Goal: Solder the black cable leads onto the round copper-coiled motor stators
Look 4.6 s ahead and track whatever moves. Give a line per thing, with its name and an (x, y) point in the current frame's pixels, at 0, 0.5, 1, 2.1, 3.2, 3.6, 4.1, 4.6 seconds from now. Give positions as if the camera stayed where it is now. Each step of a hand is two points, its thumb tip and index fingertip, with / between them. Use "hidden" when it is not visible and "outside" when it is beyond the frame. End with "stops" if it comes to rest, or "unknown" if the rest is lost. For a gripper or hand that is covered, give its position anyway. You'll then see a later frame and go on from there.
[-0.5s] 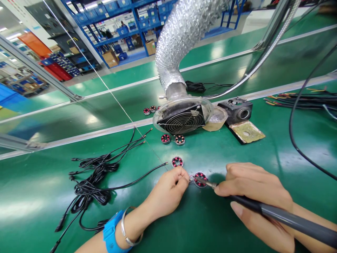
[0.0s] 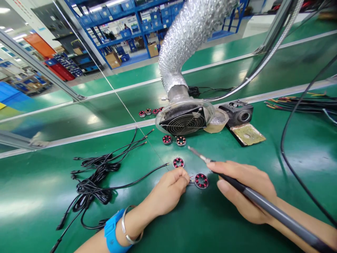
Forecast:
soldering iron: (250, 193) (223, 197) (220, 197) (217, 188) (258, 200) (257, 204) (264, 206) (286, 173)
round copper-coiled stator: (201, 181) (195, 184) hidden (194, 176) (197, 174) stops
thin silver solder wire: (134, 119) (134, 115) (131, 112) (128, 114) (132, 119) (132, 120) (132, 119) (128, 117)
right hand: (221, 181)/(208, 169) (204, 183)/(194, 184) (205, 186)/(191, 184) (200, 177)/(194, 170) (235, 200)/(221, 196) (236, 202)/(220, 201) (239, 201)/(220, 198) (252, 164)/(240, 159)

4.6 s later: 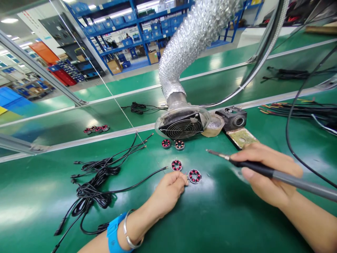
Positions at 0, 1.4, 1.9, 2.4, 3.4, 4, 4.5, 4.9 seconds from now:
soldering iron: (274, 174) (209, 191) (209, 188) (214, 197) (204, 191) stops
round copper-coiled stator: (195, 176) (194, 188) (200, 196) (210, 220) (219, 224) stops
round copper-coiled stator: (177, 165) (177, 165) (177, 165) (177, 167) (189, 185) (192, 183) (192, 187) (192, 189)
bundled black cable: (103, 228) (94, 236) (89, 240) (76, 248) (99, 234) stops
thin silver solder wire: (130, 122) (135, 117) (139, 113) (159, 103) (147, 113) (134, 115) stops
left hand: (190, 175)/(187, 185) (190, 187)/(190, 195) (192, 195)/(194, 195) (169, 165)/(173, 160) (178, 174)/(179, 180) (193, 194)/(181, 193) (186, 190)/(179, 193) (185, 190)/(182, 195)
right hand: (244, 166)/(233, 161) (199, 190)/(193, 188) (197, 188)/(192, 183) (201, 199)/(196, 195) (199, 193)/(186, 180) (196, 190)/(190, 176) (200, 193)/(189, 181) (202, 194)/(189, 183)

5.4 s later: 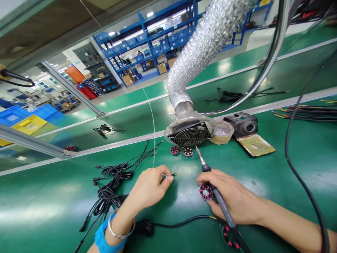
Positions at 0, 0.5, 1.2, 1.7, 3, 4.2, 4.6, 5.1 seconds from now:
soldering iron: (219, 198) (227, 196) (223, 197) (223, 193) (220, 196) (252, 184) (251, 193) (252, 194)
bundled black cable: (112, 197) (136, 200) (135, 202) (137, 201) (134, 201) stops
thin silver solder wire: (154, 123) (160, 118) (147, 121) (139, 124) (147, 126) (150, 131) stops
left hand: (173, 178)/(171, 179) (189, 192)/(187, 198) (196, 185)/(196, 195) (195, 181)/(196, 193) (199, 180)/(195, 189) (195, 178)/(193, 185) stops
right hand: (218, 199)/(200, 183) (209, 190)/(206, 182) (205, 195)/(203, 182) (203, 189)/(205, 181) (209, 185)/(198, 181) (227, 181)/(220, 179) (230, 186)/(219, 184) (230, 188)/(219, 183)

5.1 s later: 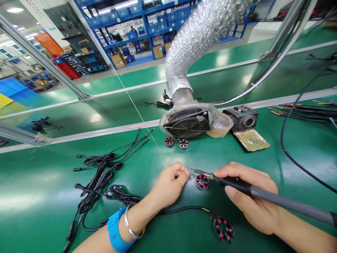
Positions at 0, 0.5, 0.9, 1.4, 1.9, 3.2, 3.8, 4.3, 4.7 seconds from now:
soldering iron: (253, 191) (218, 195) (218, 196) (217, 188) (244, 191) (258, 199) (215, 198) (220, 198) (220, 200)
round copper-coiled stator: (202, 181) (197, 183) (195, 181) (201, 182) (202, 180) (202, 180) hidden hidden hidden
left hand: (189, 172)/(187, 180) (192, 176)/(189, 184) (192, 176)/(188, 185) (190, 178)/(188, 183) (189, 177)/(188, 182) (189, 177)/(188, 183) (190, 180)/(189, 185) (190, 177)/(190, 185) (192, 179)/(189, 188)
right hand: (229, 184)/(218, 179) (199, 178)/(188, 176) (200, 180)/(190, 177) (200, 179)/(192, 169) (217, 180)/(205, 164) (231, 192)/(219, 186) (201, 184)/(191, 183) stops

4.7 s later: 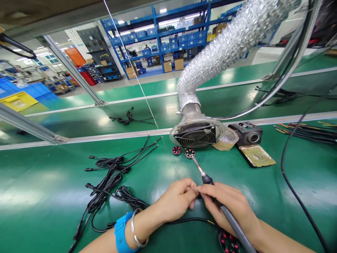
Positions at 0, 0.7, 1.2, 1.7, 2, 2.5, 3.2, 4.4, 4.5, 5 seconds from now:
soldering iron: (226, 212) (227, 200) (246, 202) (269, 199) (267, 201) (268, 206) (270, 207) (292, 194) (296, 189) (276, 173)
bundled black cable: (129, 197) (130, 196) (133, 196) (139, 194) (140, 193) (140, 193) (139, 193) (137, 195) (136, 194) (132, 199)
thin silver solder wire: (155, 122) (151, 120) (152, 123) (151, 124) (151, 126) (151, 126) (152, 126) (149, 118) (148, 117) (140, 111)
left hand: (198, 189)/(195, 198) (196, 187)/(195, 194) (196, 185)/(195, 193) (198, 183)/(194, 192) (198, 183)/(194, 193) (199, 184)/(194, 194) (199, 184)/(194, 193) (197, 183)/(195, 192) (197, 182)/(195, 192) (197, 183)/(191, 189)
right hand: (208, 195)/(198, 191) (210, 189)/(201, 181) (222, 188)/(212, 172) (241, 194)/(232, 193) (240, 194)/(231, 194) (242, 202)/(232, 198) (244, 201)/(233, 197) (255, 183)/(249, 177) (258, 177)/(252, 171) (250, 155)/(248, 144)

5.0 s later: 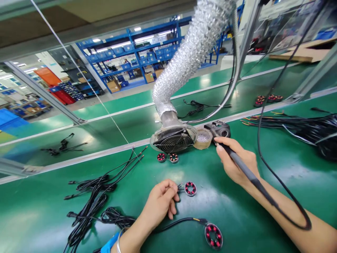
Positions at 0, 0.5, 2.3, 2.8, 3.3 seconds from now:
soldering iron: (238, 162) (204, 197) hidden hidden (123, 130)
bundled black cable: (116, 217) (115, 218) (127, 240) (48, 200) (86, 141)
thin silver solder wire: (117, 127) (125, 131) (123, 117) (77, 90) hidden
left hand: (180, 185)/(177, 192) (181, 192)/(180, 197) outside/(119, 244) (36, 226)/(51, 207) (85, 148)/(80, 140)
right hand: (219, 150)/(216, 141) (193, 192)/(188, 191) unknown

